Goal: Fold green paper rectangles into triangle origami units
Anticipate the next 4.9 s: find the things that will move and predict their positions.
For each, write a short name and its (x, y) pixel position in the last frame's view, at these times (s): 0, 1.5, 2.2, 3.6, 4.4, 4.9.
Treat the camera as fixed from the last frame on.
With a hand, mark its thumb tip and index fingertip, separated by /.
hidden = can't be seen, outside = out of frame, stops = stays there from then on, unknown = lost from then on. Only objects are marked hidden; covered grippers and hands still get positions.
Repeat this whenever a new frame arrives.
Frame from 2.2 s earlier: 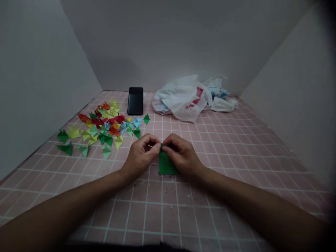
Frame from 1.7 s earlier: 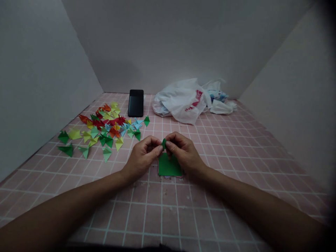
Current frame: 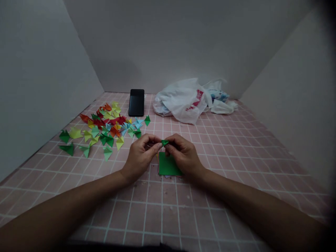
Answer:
small green folded origami piece: (164, 143) (162, 146) (167, 146) (158, 148) (159, 148) (159, 145)
left hand: (162, 145)/(160, 142) (160, 147)/(159, 149) (164, 152)/(162, 152) (160, 145)/(154, 142) (161, 145)/(156, 141) (160, 142)/(153, 139)
right hand: (165, 145)/(163, 146) (166, 145)/(167, 150) (169, 137)/(172, 143) (164, 152)/(159, 156) (164, 149)/(165, 154) (163, 147)/(164, 151)

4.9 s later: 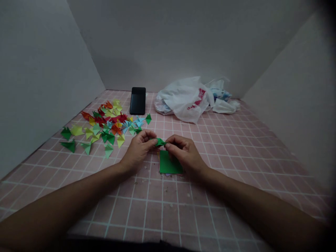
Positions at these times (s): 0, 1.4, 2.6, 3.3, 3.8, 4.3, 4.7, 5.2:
small green folded origami piece: (160, 143) (162, 141) (163, 141) (163, 140) (161, 139) (160, 138) (159, 137) (155, 134)
left hand: (162, 140)/(154, 137) (160, 140)/(154, 136) (160, 134)/(160, 131) (164, 139)/(160, 139) (163, 138)/(160, 138) (161, 137)/(160, 139) (162, 136)/(158, 139) (149, 127)/(147, 130)
right hand: (164, 145)/(165, 149) (168, 144)/(167, 146) (170, 143)/(166, 145) (169, 142)/(167, 145) (168, 141)/(168, 146) (167, 141)/(166, 145) (166, 140)/(164, 144) (161, 134)/(158, 136)

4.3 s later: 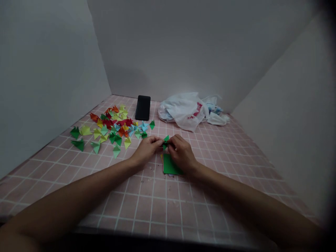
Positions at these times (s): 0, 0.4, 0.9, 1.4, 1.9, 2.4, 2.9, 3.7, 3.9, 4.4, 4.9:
small green folded origami piece: (166, 141) (165, 141) (159, 138) (155, 138) (154, 136) (154, 135) (154, 133) (153, 136) (152, 135) stops
left hand: (167, 141)/(165, 142) (168, 140)/(163, 143) (156, 131)/(153, 134) (152, 130)/(149, 130) (171, 154)/(175, 155) (155, 138)/(152, 133) (155, 135)/(151, 131) (159, 138)/(160, 134) (171, 155)/(175, 156) (172, 161)/(176, 162) (174, 167)/(177, 146)
right hand: (171, 145)/(170, 149) (169, 144)/(168, 147) (164, 139)/(161, 141) (160, 137)/(157, 140) (157, 134)/(154, 135) (158, 134)/(155, 136) (158, 134)/(155, 136) (156, 134)/(154, 135) (155, 134)/(152, 134) (164, 134)/(162, 133) (183, 151)/(182, 151)

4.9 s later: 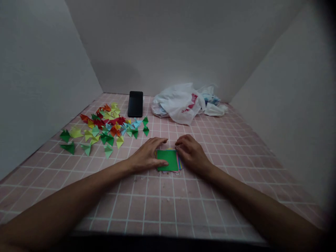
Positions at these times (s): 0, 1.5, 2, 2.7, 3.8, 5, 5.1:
green square paper sheet: (167, 160) (169, 159) (169, 159) (173, 151) (173, 154) (168, 161) (168, 162)
left hand: (168, 164)/(170, 142) (166, 166)/(170, 158) (164, 167)/(169, 159) (169, 159)/(171, 147) (165, 152)/(164, 151) (171, 153)/(168, 158) (171, 154)/(167, 160)
right hand: (178, 147)/(176, 147) (175, 161)/(172, 161) (175, 171)/(170, 160) (182, 148)/(180, 150) (181, 155)/(178, 153) (180, 162)/(177, 171) (180, 162)/(176, 170)

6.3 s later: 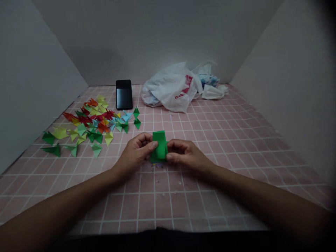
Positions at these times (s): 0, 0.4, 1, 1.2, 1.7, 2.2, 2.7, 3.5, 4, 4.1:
green square paper sheet: (160, 144) (164, 148) (163, 146) (163, 146) (163, 147) (163, 147) (163, 147) (162, 147) (161, 159) (162, 159)
left hand: (161, 142)/(154, 144) (161, 148)/(156, 139) (157, 144)/(151, 145) (157, 145)/(152, 147) (156, 145)/(152, 149) (157, 145)/(150, 148) (157, 145)/(149, 136) (158, 146)/(152, 137) (162, 155)/(163, 157) (162, 154)/(160, 160)
right hand: (164, 156)/(165, 155) (170, 154)/(176, 156) (167, 153)/(171, 153) (170, 149)/(176, 154) (170, 148)/(177, 154) (170, 148)/(178, 154) (170, 148)/(170, 137) (169, 148)/(170, 146) (167, 155)/(168, 158) (167, 155)/(168, 159)

